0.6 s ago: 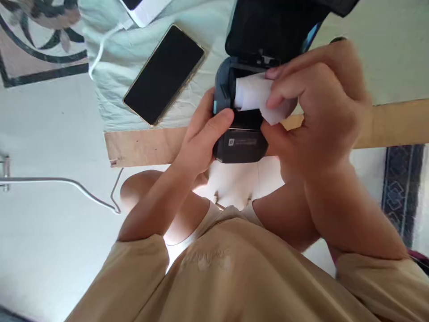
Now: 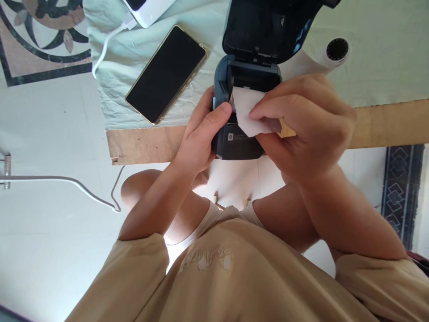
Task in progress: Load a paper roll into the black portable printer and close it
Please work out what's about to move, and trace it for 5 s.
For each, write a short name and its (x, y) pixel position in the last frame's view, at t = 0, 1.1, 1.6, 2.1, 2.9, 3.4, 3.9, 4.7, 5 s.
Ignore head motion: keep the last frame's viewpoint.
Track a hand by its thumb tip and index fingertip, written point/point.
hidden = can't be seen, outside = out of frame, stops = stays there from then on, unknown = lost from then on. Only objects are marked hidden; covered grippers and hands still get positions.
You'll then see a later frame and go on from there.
black portable printer: (247, 106) (248, 109) (247, 103) (248, 105) (247, 106) (248, 107) (248, 106) (252, 105) (253, 112)
thick white paper roll with small core: (252, 106) (251, 114) (241, 140) (241, 147) (240, 146) (242, 147) (242, 147) (242, 135) (257, 112)
left hand: (232, 99)/(237, 94) (242, 136)/(231, 77) (241, 131)/(227, 80) (232, 117)/(232, 82) (237, 102)/(236, 95) (233, 98)/(233, 97) (209, 86)/(240, 84) (210, 87)/(240, 88) (221, 106)/(236, 91)
right hand: (266, 123)/(254, 123) (290, 89)/outside (258, 128)/(260, 80) (252, 129)/(270, 48) (252, 129)/(264, 59) (253, 127)/(267, 57) (251, 128)/(270, 55) (270, 120)/(298, 48) (391, 29)/(386, 50)

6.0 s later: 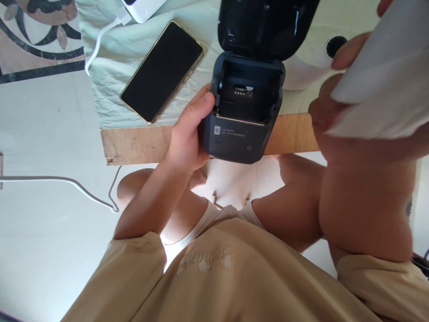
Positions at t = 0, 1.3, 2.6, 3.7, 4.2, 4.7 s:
black portable printer: (244, 106) (231, 103) (233, 102) (233, 101) (234, 103) (243, 110)
thick white paper roll with small core: (382, 76) (276, 93) (281, 90) stops
thin white paper roll with wide black core: (318, 59) (318, 59) hidden (354, 46) (315, 67) (271, 90)
left hand: (210, 87)/(236, 86) (193, 88)/(223, 82) (194, 88)/(221, 85) (194, 87)/(216, 89) (194, 89)/(220, 83) (231, 104)/(236, 94)

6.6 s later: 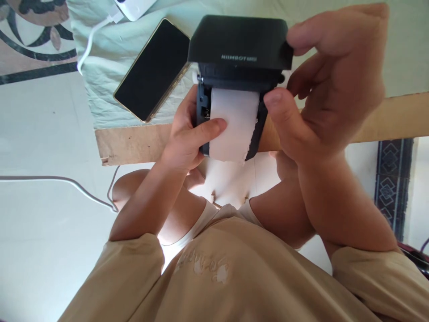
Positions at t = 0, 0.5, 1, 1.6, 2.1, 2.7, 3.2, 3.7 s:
black portable printer: (233, 103) (228, 102) (222, 100) (211, 94) (212, 95) (217, 99) (228, 104) (238, 98)
thick white paper roll with small core: (272, 85) (272, 85) (272, 85) (272, 85) (275, 80) (323, 35) stops
thin white paper roll with wide black core: (235, 112) (224, 147) (220, 146) (209, 138) (210, 142) (218, 144) (226, 148) (236, 138)
left hand: (224, 112)/(222, 98) (202, 99)/(209, 83) (203, 99)/(212, 93) (184, 87)/(206, 89) (182, 84)/(211, 95) (206, 97)/(213, 93) (213, 100)/(218, 93) (190, 80)/(223, 92)
right hand: (272, 97)/(279, 47) (289, 115)/(273, 89) (285, 102)/(279, 90) (305, 97)/(301, 49) (259, 97)/(264, 65) (313, 67)/outside (280, 100)/(286, 41) (249, 108)/(254, 54)

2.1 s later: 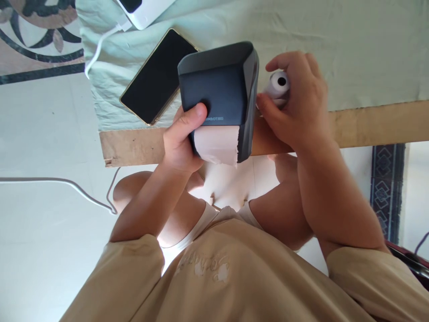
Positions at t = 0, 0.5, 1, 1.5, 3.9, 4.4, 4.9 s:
black portable printer: (219, 100) (224, 104) (234, 110) (243, 104) (242, 115) stops
thick white paper roll with small core: (277, 87) (321, 48) (323, 48) (323, 48) (323, 48) (323, 48) (324, 56)
thin white paper roll with wide black core: (217, 144) (223, 147) (230, 150) (241, 140) hidden (382, 39) (382, 39)
left hand: (192, 91)/(217, 101) (214, 103)/(220, 99) (221, 105)/(225, 98) (198, 86)/(228, 97) (214, 94)/(226, 80) stops
right hand: (261, 103)/(266, 73) (312, 76)/(322, 16) (283, 107)/(289, 54) (253, 114)/(258, 64) unknown

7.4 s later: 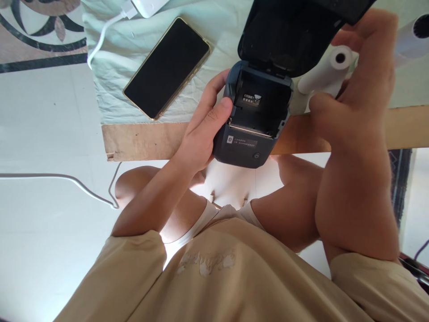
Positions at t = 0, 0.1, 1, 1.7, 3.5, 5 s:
thick white paper roll with small core: (327, 70) (327, 69) (329, 66) (325, 70) (295, 87) (264, 113)
left hand: (229, 91)/(243, 74) (229, 90)/(243, 73) (231, 92)/(244, 75) (231, 92)/(242, 74) (244, 107)/(242, 73) (252, 133)/(245, 74)

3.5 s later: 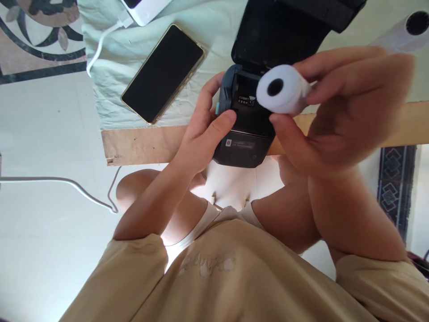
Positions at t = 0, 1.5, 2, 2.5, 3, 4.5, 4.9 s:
black portable printer: (248, 116) (250, 113) (252, 107) (253, 110) (250, 112) stops
thick white paper roll with small core: (284, 89) (253, 115) (247, 131) (250, 143) (243, 151) (235, 150) (235, 148)
left hand: (236, 111)/(234, 76) (246, 136)/(237, 77) (241, 138)/(226, 67) (247, 141)/(243, 69) (228, 97)/(242, 72) (205, 83)/(233, 89) (204, 81)/(240, 81)
right hand: (274, 112)/(297, 100) (311, 88)/(345, 20) (268, 117)/(268, 89) (264, 124)/(261, 107) (256, 126)/(262, 70) (248, 151)/(265, 56) unknown

